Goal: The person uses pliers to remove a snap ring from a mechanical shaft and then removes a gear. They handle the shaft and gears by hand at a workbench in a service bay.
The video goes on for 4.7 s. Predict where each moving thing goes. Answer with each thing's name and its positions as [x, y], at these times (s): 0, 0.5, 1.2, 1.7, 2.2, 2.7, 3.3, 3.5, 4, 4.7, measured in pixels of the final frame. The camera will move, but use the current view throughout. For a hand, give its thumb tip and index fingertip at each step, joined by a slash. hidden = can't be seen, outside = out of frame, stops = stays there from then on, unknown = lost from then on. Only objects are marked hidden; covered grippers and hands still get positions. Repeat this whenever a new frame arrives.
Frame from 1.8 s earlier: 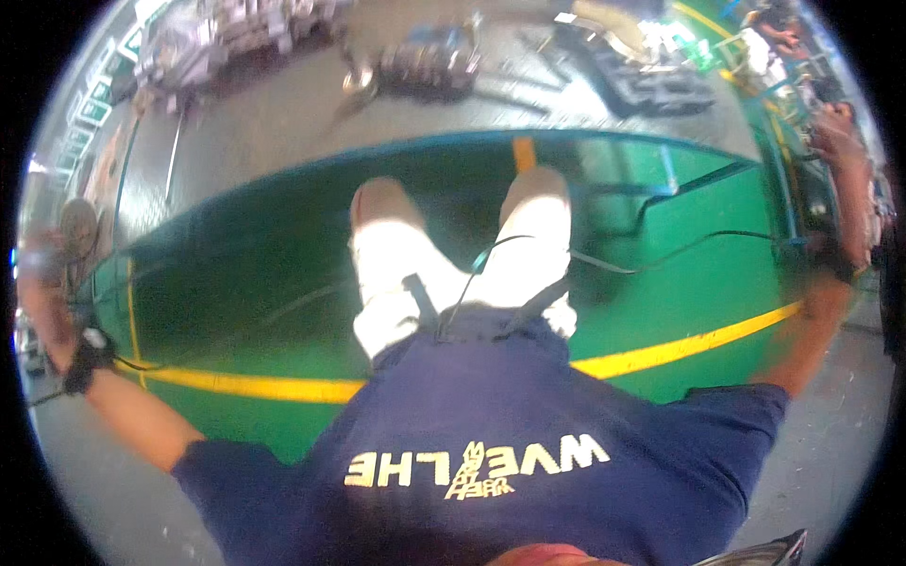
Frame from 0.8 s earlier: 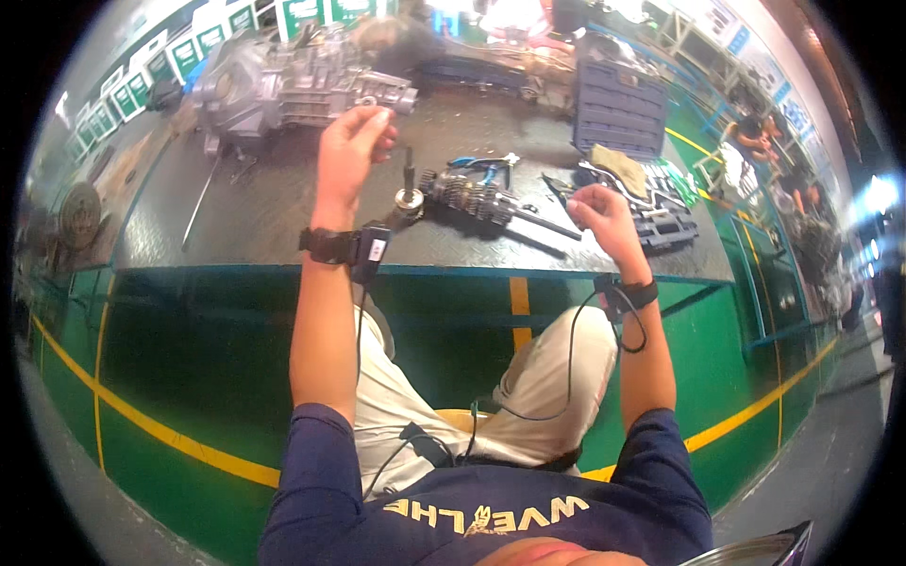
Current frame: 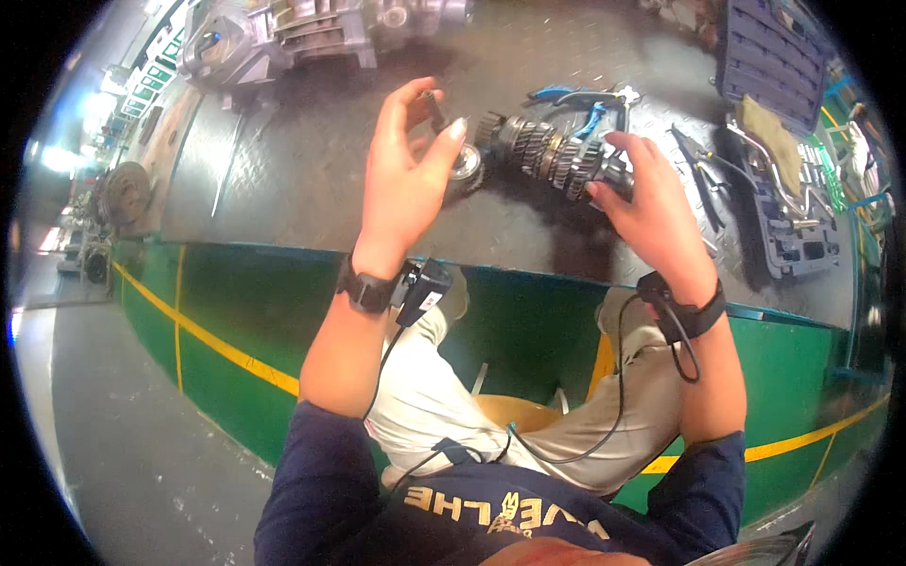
short shaft with bearing and gear: [456, 153] [453, 154] [444, 167] [444, 167] [444, 167] [444, 167] [454, 160] [451, 163] [431, 162] [438, 167]
left hand: [452, 133]/[433, 91] [451, 124]/[421, 80] [608, 542]/[639, 525] [600, 538]/[580, 556] [270, 434]/[266, 470] [420, 142]/[412, 108] [446, 139]/[446, 116] [440, 135]/[437, 112] [421, 129]/[413, 107] [426, 130]/[419, 108]
right hand: [599, 190]/[612, 143] [594, 203]/[604, 151] [601, 197]/[617, 142] [602, 200]/[621, 140] [615, 206]/[631, 154] [605, 198]/[620, 145] [599, 195]/[613, 145] [598, 191]/[612, 144] stops

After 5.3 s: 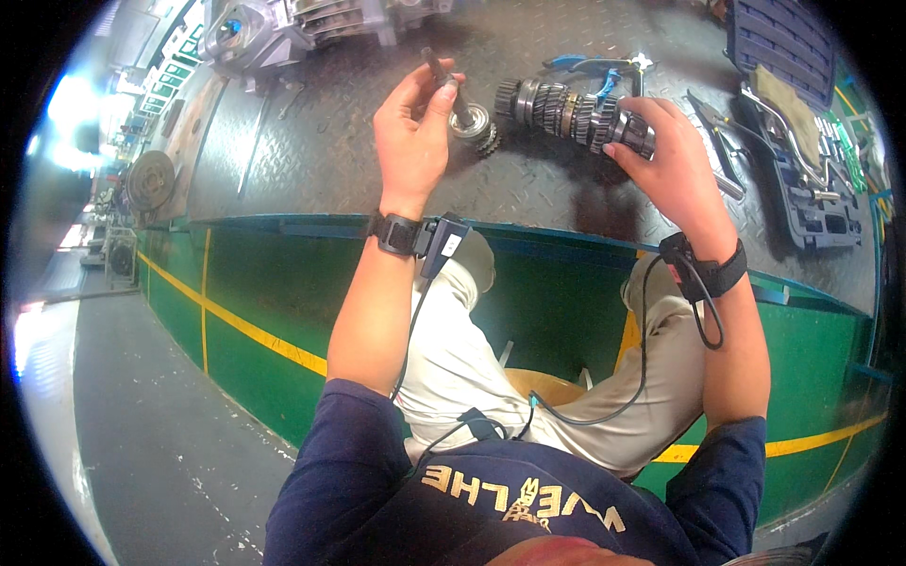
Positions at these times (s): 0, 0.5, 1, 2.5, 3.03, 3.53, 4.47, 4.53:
short shaft with bearing and gear: [462, 112] [469, 115] [468, 121] [471, 134] [471, 134] [481, 138] [508, 136] [521, 136]
left hand: [452, 88]/[449, 64] [461, 90]/[457, 65] [473, 97]/[449, 80] [489, 106]/[451, 96] [489, 105]/[452, 95] [494, 111]/[471, 103] [508, 114]/[503, 102] [506, 113]/[500, 104]

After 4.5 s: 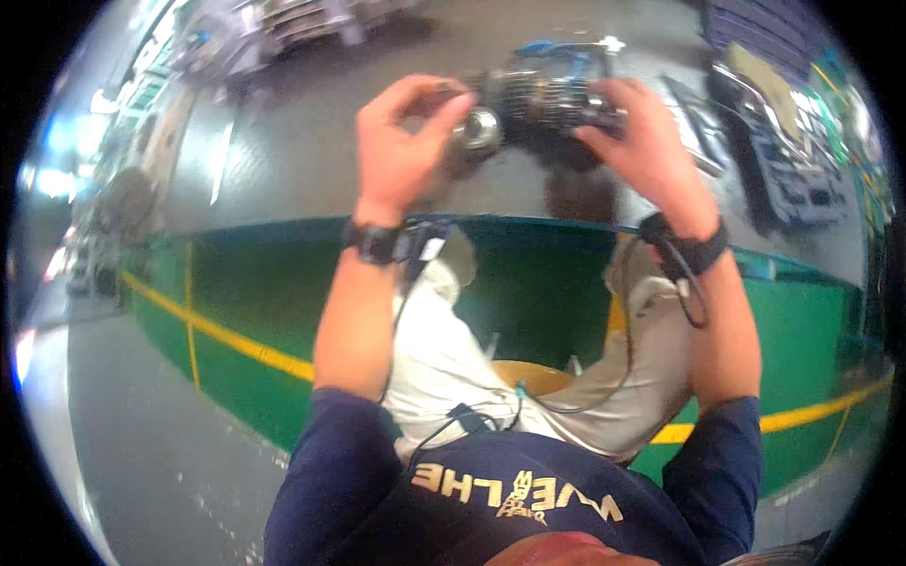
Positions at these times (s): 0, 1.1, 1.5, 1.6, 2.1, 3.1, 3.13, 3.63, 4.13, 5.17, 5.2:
short shaft with bearing and gear: [473, 126] [433, 130] [441, 127] [440, 137] [459, 153] [460, 157] [461, 157] [459, 156] [453, 159] stops
black and yellow snap ring pliers: [688, 108] [673, 116] [734, 91] [719, 95] [589, 173] [536, 195] [534, 195] [528, 188] [515, 179] [512, 187] [510, 188]
left hand: [459, 105]/[453, 96] [416, 87]/[406, 87] [434, 92]/[422, 88] [438, 95]/[426, 88] [466, 126]/[462, 119] [460, 124]/[459, 115] [459, 124]/[458, 115] [460, 121]/[458, 116] [440, 124]/[449, 125] stops
right hand: [582, 129]/[590, 90] [683, 134]/[698, 117] [725, 103]/[738, 89] [768, 113]/[739, 86] [653, 167]/[573, 151] [551, 228]/[548, 206] [550, 227]/[547, 202] [548, 213]/[554, 185] [558, 199]/[543, 162] [551, 206]/[534, 169] [549, 207]/[533, 170]

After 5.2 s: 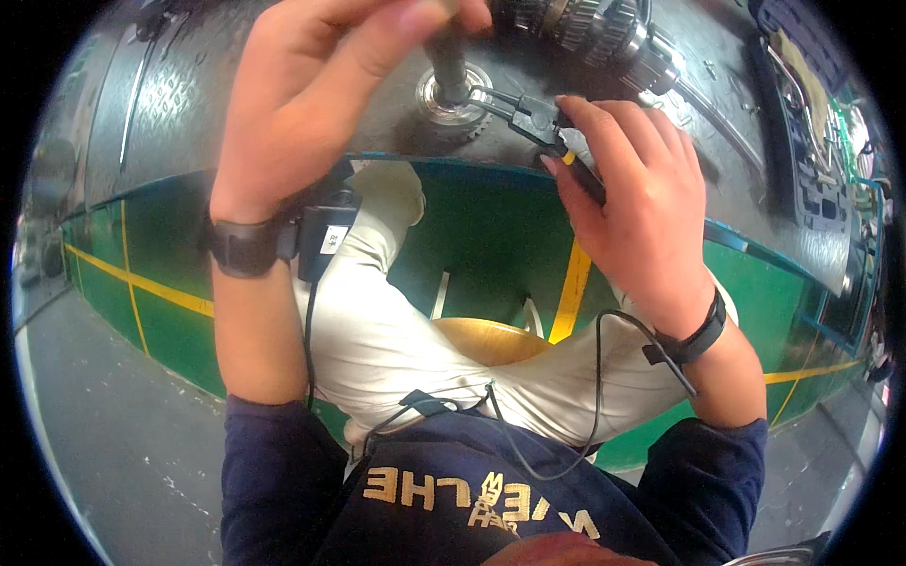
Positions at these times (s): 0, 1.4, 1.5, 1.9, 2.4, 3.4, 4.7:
short shaft with bearing and gear: [452, 78] [432, 86] [430, 87] [425, 88] [426, 88] [422, 90] [447, 93]
black and yellow snap ring pliers: [559, 140] [526, 138] [523, 138] [543, 124] [537, 122] [532, 126] [740, 90]
left hand: [433, 9]/[452, 18] [429, 11]/[438, 19] [433, 19]/[434, 25] [423, 23]/[429, 18] [420, 23]/[429, 23] [421, 24]/[423, 25] [427, 54]/[429, 43]
right hand: [575, 163]/[567, 108] [541, 179]/[538, 123] [541, 181]/[536, 125] [556, 159]/[545, 102] [561, 154]/[544, 101] [546, 150]/[542, 107] [743, 98]/[759, 91]

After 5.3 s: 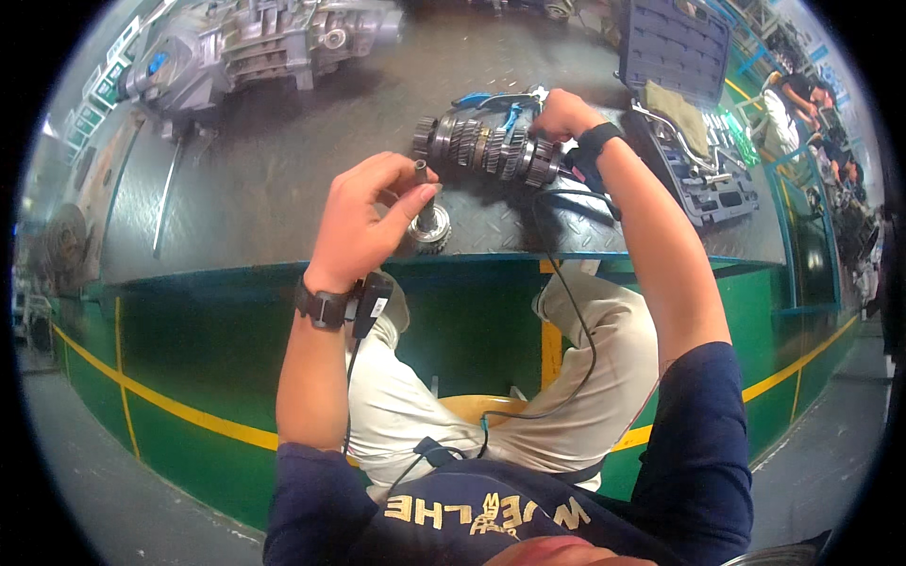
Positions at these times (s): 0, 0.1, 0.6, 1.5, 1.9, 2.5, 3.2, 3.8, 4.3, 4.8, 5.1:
black and yellow bent-tip pliers: [531, 99] [525, 94] [663, 75] [526, 200] [510, 229] [493, 256] [465, 261] [477, 229] [473, 248] stops
left hand: [428, 191]/[425, 181] [429, 190]/[428, 180] [433, 191]/[430, 178] [421, 193]/[420, 182] [424, 193]/[423, 180] [438, 226]/[446, 175] [446, 224]/[456, 173] [451, 184]/[451, 155] [446, 181]/[449, 181] stops
right hand: [539, 124]/[551, 130] [541, 105]/[555, 120] [692, 95]/[664, 92] [523, 239]/[513, 208] [504, 260]/[523, 235] [494, 280]/[520, 261] [534, 295]/[453, 249] [501, 268]/[498, 204] [518, 264]/[508, 249] [511, 273]/[506, 250] [508, 267]/[509, 251]

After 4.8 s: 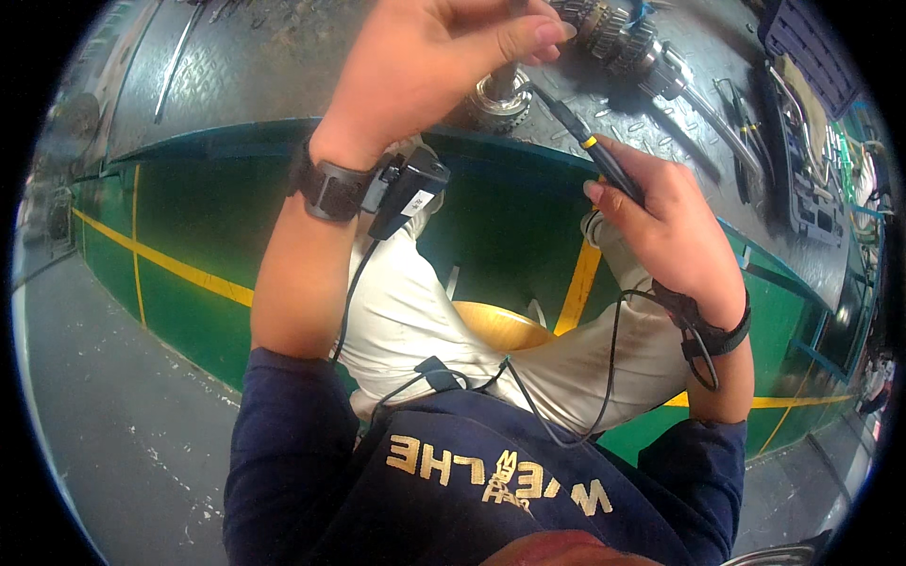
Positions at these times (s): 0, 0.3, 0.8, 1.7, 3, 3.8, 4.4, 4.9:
left hand: [543, 33]/[544, 40] [543, 31]/[545, 37] [549, 34]/[549, 39] [541, 34]/[541, 41] [547, 35]/[545, 40] [549, 42]/[540, 30] [560, 46]/[548, 34] [561, 48]/[545, 36]
right hand: [600, 190]/[597, 158] [597, 181]/[601, 161] [604, 181]/[603, 155] [607, 195]/[593, 144] [585, 212]/[583, 166] [604, 180]/[603, 138] [609, 184]/[599, 159] [591, 194]/[588, 145]

